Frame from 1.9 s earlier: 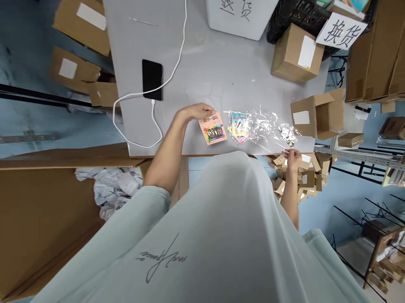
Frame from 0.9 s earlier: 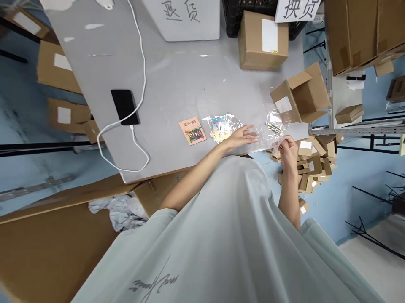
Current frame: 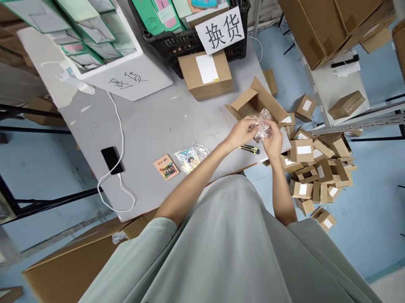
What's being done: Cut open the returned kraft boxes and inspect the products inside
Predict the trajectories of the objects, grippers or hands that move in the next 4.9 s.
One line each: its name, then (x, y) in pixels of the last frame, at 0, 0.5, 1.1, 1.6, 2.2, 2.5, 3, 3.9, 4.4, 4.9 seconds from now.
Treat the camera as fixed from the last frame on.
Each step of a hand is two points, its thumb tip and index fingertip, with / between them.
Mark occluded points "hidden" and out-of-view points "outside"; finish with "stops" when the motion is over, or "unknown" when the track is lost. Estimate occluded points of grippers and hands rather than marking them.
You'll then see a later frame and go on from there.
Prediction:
blue and yellow booklet: (187, 159) (187, 159) (188, 159) (191, 164) (178, 168) (178, 169) (198, 178) hidden hidden hidden
clear plastic wrapper: (263, 125) (251, 115) (245, 120) stops
clear plastic wrapper: (190, 157) (190, 157) (191, 159) (192, 165) (184, 166) (185, 167) (197, 176) (196, 178) (191, 177) (191, 174)
left hand: (260, 129)/(263, 127) (230, 132)/(235, 127) (189, 167)/(184, 162) (189, 163)/(185, 167) (169, 171)/(177, 169) (174, 169)/(180, 168) (202, 180)/(203, 173) (196, 180)/(199, 180) (191, 181)/(191, 182) (190, 181)/(195, 181)
right hand: (260, 131)/(260, 120) (255, 123)/(259, 114) (204, 158)/(202, 154) (196, 169)/(197, 167) (193, 165)/(203, 163) (187, 166)/(202, 167) (183, 173)/(200, 175) (185, 181)/(198, 176) (187, 176)/(197, 173) (183, 174)/(197, 174)

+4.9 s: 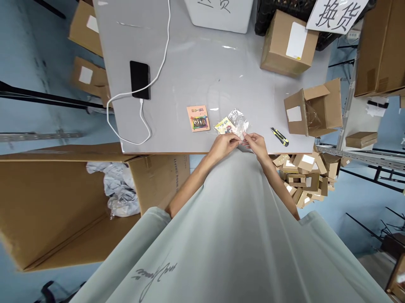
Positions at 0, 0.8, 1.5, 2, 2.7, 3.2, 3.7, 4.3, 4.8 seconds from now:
blue and yellow booklet: hidden hidden (244, 135) (244, 134) (243, 135) (250, 129) (247, 125) (255, 133) (256, 138)
clear plastic wrapper: (242, 136) (239, 139) (241, 135) (242, 136) (245, 134) (245, 129) (244, 124) (233, 126) (234, 130)
left hand: (240, 142)/(242, 144) (239, 133)/(237, 137) (220, 133)/(222, 134) (240, 139)/(234, 140) (242, 137)/(238, 140) (234, 135)/(231, 138) (241, 131)/(235, 136) (209, 129)/(205, 129) (206, 136)/(198, 133)
right hand: (240, 133)/(245, 138) (237, 137)/(242, 142) (257, 132)/(259, 138) (246, 138)/(248, 140) (257, 128)/(258, 132) (254, 128)/(257, 133) (250, 126)/(253, 132) (262, 127)/(262, 129) (267, 130)/(267, 133)

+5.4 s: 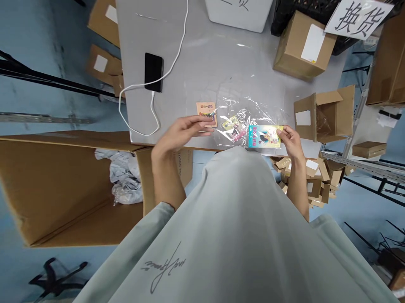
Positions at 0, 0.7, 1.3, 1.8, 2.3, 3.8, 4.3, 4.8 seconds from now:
blue and yellow booklet: (265, 136) (255, 140) (227, 133) (202, 116) stops
clear plastic wrapper: (246, 124) (244, 126) (262, 131) (280, 139) (301, 148) (335, 114) (331, 116) (331, 116)
left hand: (209, 123)/(212, 123) (239, 141)/(239, 136) (218, 133)/(215, 135) (196, 121)/(194, 121) (263, 135)/(259, 135) (233, 131)/(227, 127) unknown
right hand: (277, 131)/(277, 133) (268, 132)/(265, 133) (284, 126)/(279, 130) (287, 131)/(284, 133) (305, 146)/(303, 140) (318, 115)/(319, 120) (249, 124)/(248, 120) (250, 126)/(250, 124)

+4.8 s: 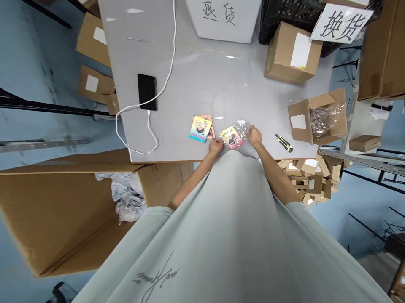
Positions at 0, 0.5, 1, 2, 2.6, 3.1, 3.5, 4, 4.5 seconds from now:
yellow and pink booklet: (231, 137) (236, 138) (240, 138) (248, 128) (251, 134) (254, 141) (253, 143) stops
clear plastic wrapper: (237, 133) (243, 139) (250, 136) (253, 125) (253, 132) (254, 139) (253, 143) stops
right hand: (248, 133)/(248, 131) (256, 140)/(253, 141) (262, 134)/(262, 137) (242, 139)/(244, 137) (252, 138)/(253, 143) (253, 143)/(259, 147) (257, 141)/(260, 144) (255, 142)/(255, 142) (252, 147)/(248, 142)

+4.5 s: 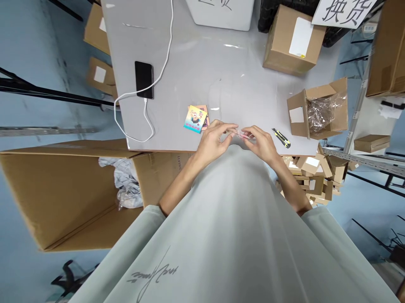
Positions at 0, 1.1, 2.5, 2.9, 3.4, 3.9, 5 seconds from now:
yellow and pink booklet: (240, 134) (242, 152) (236, 127) (237, 128) (235, 128) (237, 130) (230, 125)
clear plastic wrapper: (240, 134) (240, 151) (238, 126) (239, 128) (239, 127) (245, 130) (236, 127)
left hand: (234, 133)/(237, 127) (235, 145)/(240, 147) (233, 143)/(238, 134) (234, 143)/(240, 133) (237, 143)/(241, 128) (234, 143)/(241, 135) (234, 135)/(233, 124)
right hand: (241, 137)/(238, 132) (246, 153)/(248, 156) (242, 130)/(241, 125) (245, 128)/(247, 120) (244, 136)/(243, 133) (263, 127)/(262, 126) (265, 136)/(269, 144)

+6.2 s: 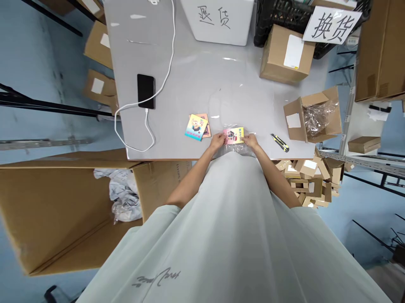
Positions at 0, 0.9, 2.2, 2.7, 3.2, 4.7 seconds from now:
yellow and pink booklet: (234, 136) (223, 136) (208, 128) (208, 128) (208, 128) (219, 130)
clear plastic wrapper: (235, 142) (216, 139) (261, 136) (325, 115) (305, 118) hidden
right hand: (238, 138)/(241, 140) (223, 142)/(231, 142) (266, 141)/(265, 127) (318, 125)/(316, 125) (307, 123)/(308, 125) (224, 140)/(228, 139)

